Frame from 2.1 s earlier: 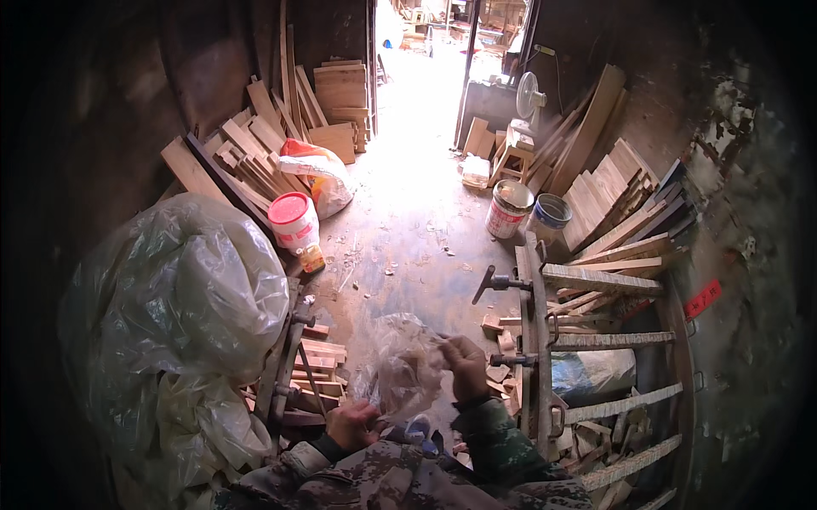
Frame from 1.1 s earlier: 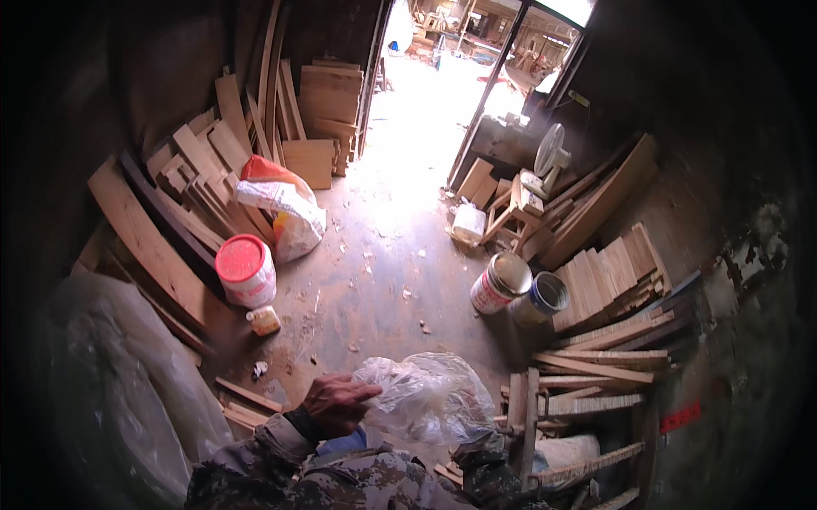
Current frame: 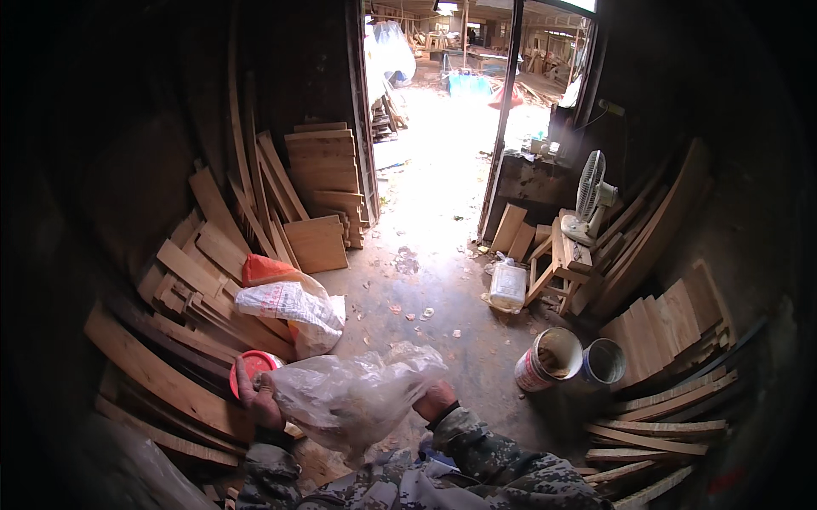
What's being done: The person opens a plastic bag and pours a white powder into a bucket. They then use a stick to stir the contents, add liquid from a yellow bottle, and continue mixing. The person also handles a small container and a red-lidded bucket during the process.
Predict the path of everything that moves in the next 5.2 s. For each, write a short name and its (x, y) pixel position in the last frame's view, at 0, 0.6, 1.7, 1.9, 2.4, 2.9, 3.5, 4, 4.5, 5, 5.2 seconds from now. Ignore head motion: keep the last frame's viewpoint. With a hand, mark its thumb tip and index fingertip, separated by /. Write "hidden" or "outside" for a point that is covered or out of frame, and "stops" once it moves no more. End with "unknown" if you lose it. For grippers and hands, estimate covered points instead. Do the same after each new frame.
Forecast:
clear plastic bag: (355, 395) (333, 367) (340, 399) (351, 404) (339, 366) (335, 361) (328, 373) (344, 378) (277, 348) (287, 372) (282, 388)
small scoop container with handle: (364, 405) (326, 382) (283, 396) (293, 401) (305, 390) (305, 381) (276, 380) (330, 371) (308, 333) (351, 373) (348, 380)
left hand: (264, 373)/(242, 356) (289, 373)/(284, 353) (275, 377)/(263, 357) (281, 392)/(278, 360) (287, 390)/(270, 353) (287, 388)/(267, 354) (256, 375)/(225, 356) (351, 389)/(341, 367) (297, 363)/(281, 341) (298, 379)/(283, 355) (302, 387)/(284, 364)
right hand: (404, 381)/(397, 379) (362, 392)/(345, 378) (393, 380)/(390, 378) (395, 359)/(394, 360) (398, 336)/(388, 335) (401, 369)/(400, 369) (453, 346)/(442, 339) (334, 362)/(324, 358) (334, 408)/(324, 383) (384, 399)/(383, 351) (393, 397)/(399, 336)

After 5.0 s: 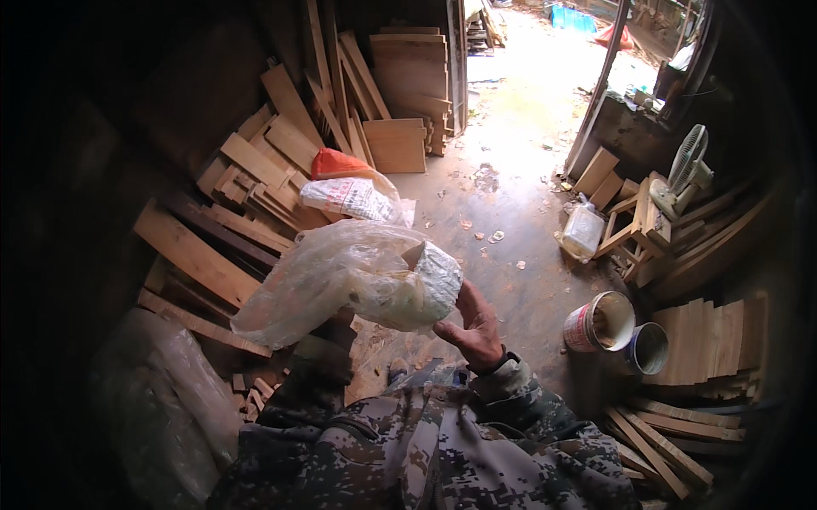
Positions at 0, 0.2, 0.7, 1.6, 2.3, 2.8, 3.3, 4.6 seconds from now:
clear plastic bag: (334, 274) (325, 293) (332, 291) (345, 252) (404, 224) (375, 240) (336, 252) (381, 367)
small scoop container with handle: (406, 287) (401, 294) (407, 289) (424, 272) (435, 259) (436, 285) (477, 294) (290, 306)
left hand: (346, 284)/(334, 254) (348, 293)/(333, 264) (349, 306)/(331, 274) (402, 324)/(400, 312) (373, 290)/(370, 294) (299, 198)/(301, 218) (258, 248)/(262, 251) (302, 334)/(270, 311)
right hand: (435, 327)/(448, 270) (446, 327)/(471, 257) (415, 330)/(440, 267) (430, 302)/(456, 257) (447, 282)/(458, 261) (480, 291)/(473, 260) (510, 303)/(503, 280) (415, 295)/(410, 289)

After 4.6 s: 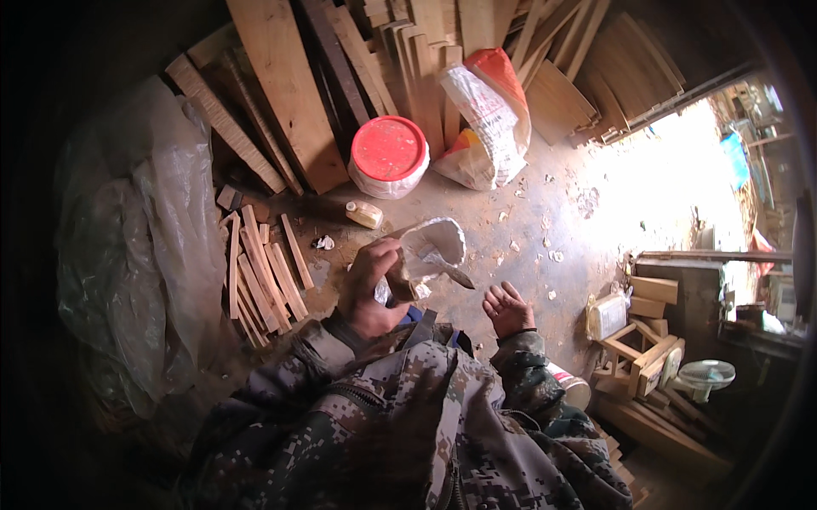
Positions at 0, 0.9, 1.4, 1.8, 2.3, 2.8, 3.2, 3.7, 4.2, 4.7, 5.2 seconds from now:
small scoop container with handle: (424, 255) (327, 220) (349, 228) (331, 254) (253, 276) (238, 335) (234, 323) (326, 199) (383, 165) (364, 168) (384, 152)
small wooden spatula stick: (453, 273) hidden hidden hidden (273, 255) (245, 311) (260, 288) (360, 192) (407, 166) (424, 140) hidden
red bucket lid: (388, 148) (388, 148) (386, 146) (353, 141) (308, 154) (115, 224) (123, 269) stops
left hand: (406, 289)/(400, 249) (344, 220)/(335, 211) (373, 219)/(364, 219) (327, 282)/(321, 278) (272, 306)/(240, 307) (266, 350)/(233, 359) (265, 344)/(230, 351) (346, 244)/(306, 230) (393, 200)/(364, 174) (373, 188)/(349, 173) (398, 170)/(386, 159)
right hand: (507, 297)/(501, 282) (430, 171)/(433, 173) (424, 153)/(430, 151) (385, 170)/(389, 164) (387, 151)/(387, 144) (173, 197)/(173, 187) (262, 277)/(259, 266) (366, 194)/(357, 188) (428, 158)/(432, 159) (443, 134)/(443, 144) (404, 163)/(402, 154)

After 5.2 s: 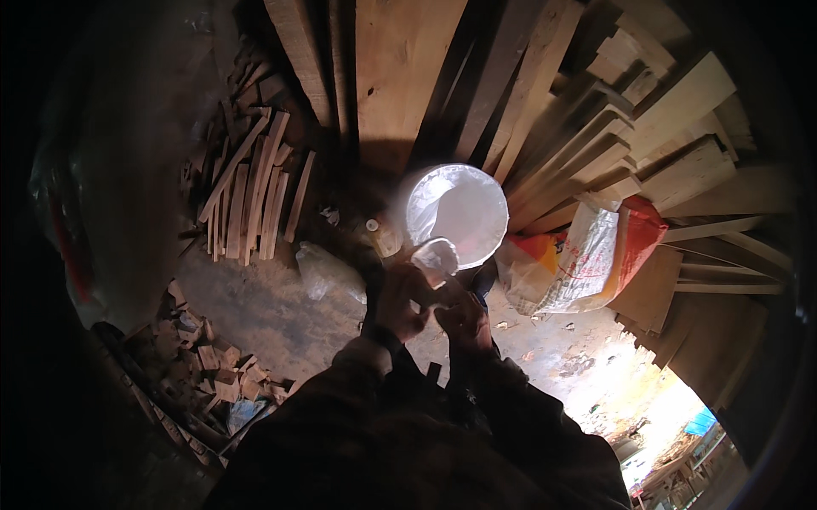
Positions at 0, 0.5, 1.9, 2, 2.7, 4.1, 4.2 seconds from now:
small scoop container with handle: (431, 265) (504, 290) (506, 290) (507, 289) (511, 298) (410, 219) (411, 218)
left hand: (426, 302)/(424, 283) (419, 223)/(411, 215) (385, 170)/(383, 171) (384, 171)/(381, 171) (354, 196)/(343, 183) (405, 248)/(395, 211) (406, 246)/(395, 209)
right hand: (437, 307)/(447, 290) (510, 322)/(512, 318) (516, 308)/(514, 310) (517, 308)/(515, 310) (516, 320)/(513, 320) (467, 245)/(469, 241) (480, 244)/(480, 241)

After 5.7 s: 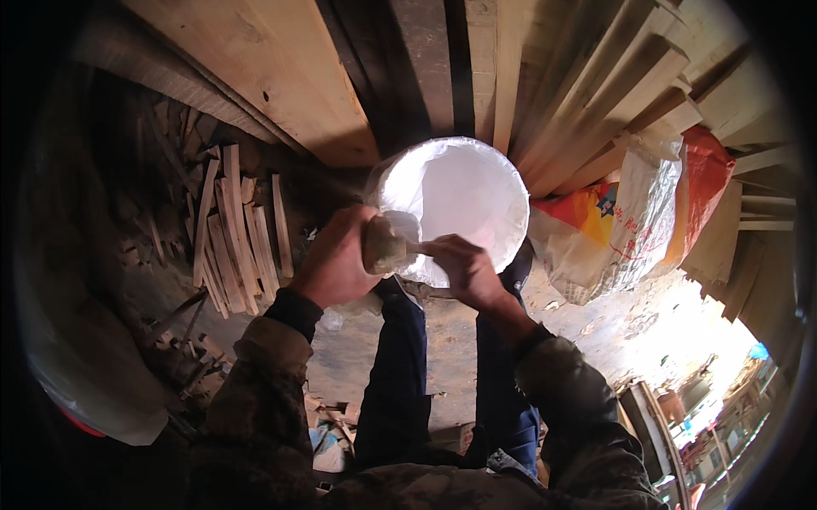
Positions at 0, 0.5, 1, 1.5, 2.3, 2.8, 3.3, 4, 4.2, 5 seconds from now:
small wooden spatula stick: (419, 247) (462, 237) (455, 190) (466, 244) (467, 211) (458, 210) (421, 257) (479, 204) (462, 184) (428, 257)
right hand: (443, 261)/(425, 249) (488, 262)/(476, 250) (453, 195)/(456, 198) (501, 249)/(491, 245) (479, 220)/(481, 219) (465, 207)/(465, 208) (447, 273)/(426, 257) (478, 210)/(482, 206) (460, 197)/(462, 193) (457, 268)/(437, 258)

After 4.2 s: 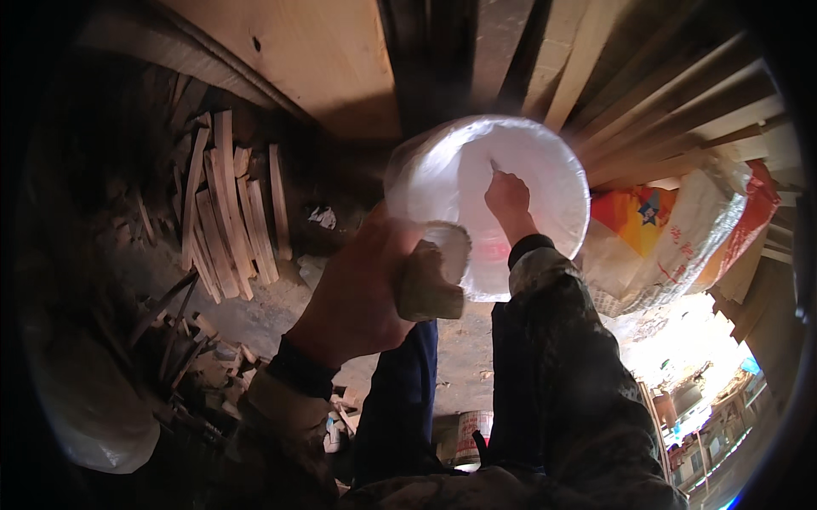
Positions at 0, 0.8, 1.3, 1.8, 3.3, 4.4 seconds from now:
small wooden spatula stick: (494, 168) (465, 266) (532, 236) (493, 196) (483, 186) (528, 262)
left hand: (428, 286)/(428, 236) (426, 282)/(423, 233) (421, 286)/(421, 238) (420, 286)/(423, 235) (410, 305)/(412, 245) (407, 295)/(410, 242)
right hand: (492, 183)/(493, 178) (498, 280)/(477, 269) (545, 253)/(545, 243) (497, 195)/(496, 196) (486, 190)/(486, 190) (553, 285)/(546, 267)

